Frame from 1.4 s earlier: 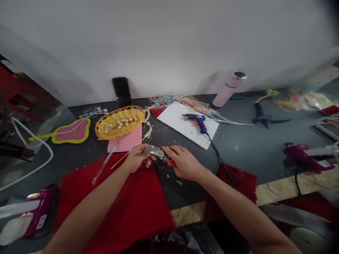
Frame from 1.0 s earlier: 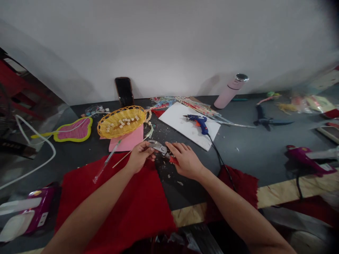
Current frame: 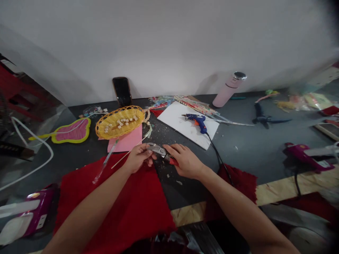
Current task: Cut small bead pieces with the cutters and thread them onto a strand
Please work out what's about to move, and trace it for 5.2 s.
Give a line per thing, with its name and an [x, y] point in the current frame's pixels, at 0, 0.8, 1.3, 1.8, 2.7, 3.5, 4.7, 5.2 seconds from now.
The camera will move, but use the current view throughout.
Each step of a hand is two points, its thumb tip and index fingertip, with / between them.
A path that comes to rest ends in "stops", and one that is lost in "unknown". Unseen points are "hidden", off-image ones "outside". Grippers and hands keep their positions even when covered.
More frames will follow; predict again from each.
red-handled cutters: [169, 157] [172, 157] [182, 141] [188, 142] hidden [189, 143] stops
short thin wooden stick: hidden hidden [153, 147] [153, 146] [156, 149] [158, 150] [157, 154] [159, 153]
tiny cut bead piece: hidden hidden hidden hidden hidden [165, 149] [159, 154] [161, 154]
left hand: [153, 151]/[153, 151] [156, 150]/[155, 151] [154, 149]/[154, 150] [154, 149]/[154, 145] [157, 151]/[159, 146] [159, 152]/[160, 148] [159, 155]/[159, 156] [161, 155]/[159, 158]
right hand: [176, 163]/[164, 147] [176, 162]/[165, 148] [180, 146]/[181, 132] [183, 145]/[186, 135] [166, 132]/[167, 132] [167, 148]/[166, 148] [161, 155]/[158, 153] [163, 155]/[159, 153]

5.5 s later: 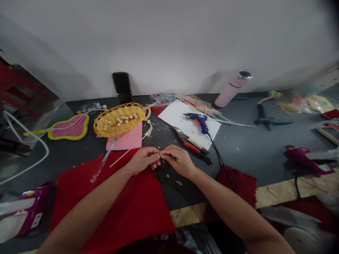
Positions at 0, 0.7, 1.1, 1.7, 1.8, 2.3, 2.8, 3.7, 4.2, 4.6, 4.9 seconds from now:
short thin wooden stick: [158, 154] [159, 153] [159, 154] [160, 153] [160, 153] [160, 153] [160, 153] [160, 153] [159, 149] [153, 145] [154, 144]
left hand: [161, 155]/[160, 159] [161, 154]/[160, 153] [161, 156]/[160, 156] [161, 155]/[160, 156] [161, 155]/[160, 155] [161, 154]/[161, 154] [161, 154]/[160, 154] [161, 155]/[160, 155] [159, 151]/[159, 152] [155, 146]/[154, 147] [155, 147]/[154, 147]
right hand: [163, 156]/[159, 155] [164, 154]/[160, 153] [164, 155]/[161, 154] [163, 154]/[162, 154] [163, 153]/[162, 154] [164, 153]/[162, 154] [164, 153]/[162, 154] [165, 154]/[162, 154] [176, 148]/[171, 143] [187, 147]/[189, 142] [189, 139]/[190, 141]

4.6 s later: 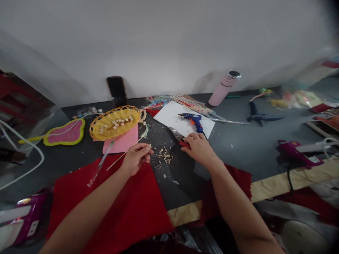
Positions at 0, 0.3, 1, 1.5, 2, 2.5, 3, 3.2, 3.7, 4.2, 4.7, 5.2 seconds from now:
red-handled cutters: [184, 143] [184, 139] [169, 147] [165, 151] [165, 151] [165, 154] stops
right hand: [183, 146]/[184, 141] [184, 139]/[185, 141] [176, 153]/[168, 149] [171, 156]/[165, 152] [172, 158]/[165, 153] [169, 159]/[164, 145] [170, 160]/[161, 148] [170, 158]/[161, 146] [174, 161]/[161, 148] [172, 158]/[163, 145] [174, 159]/[162, 144] [172, 159]/[162, 148]

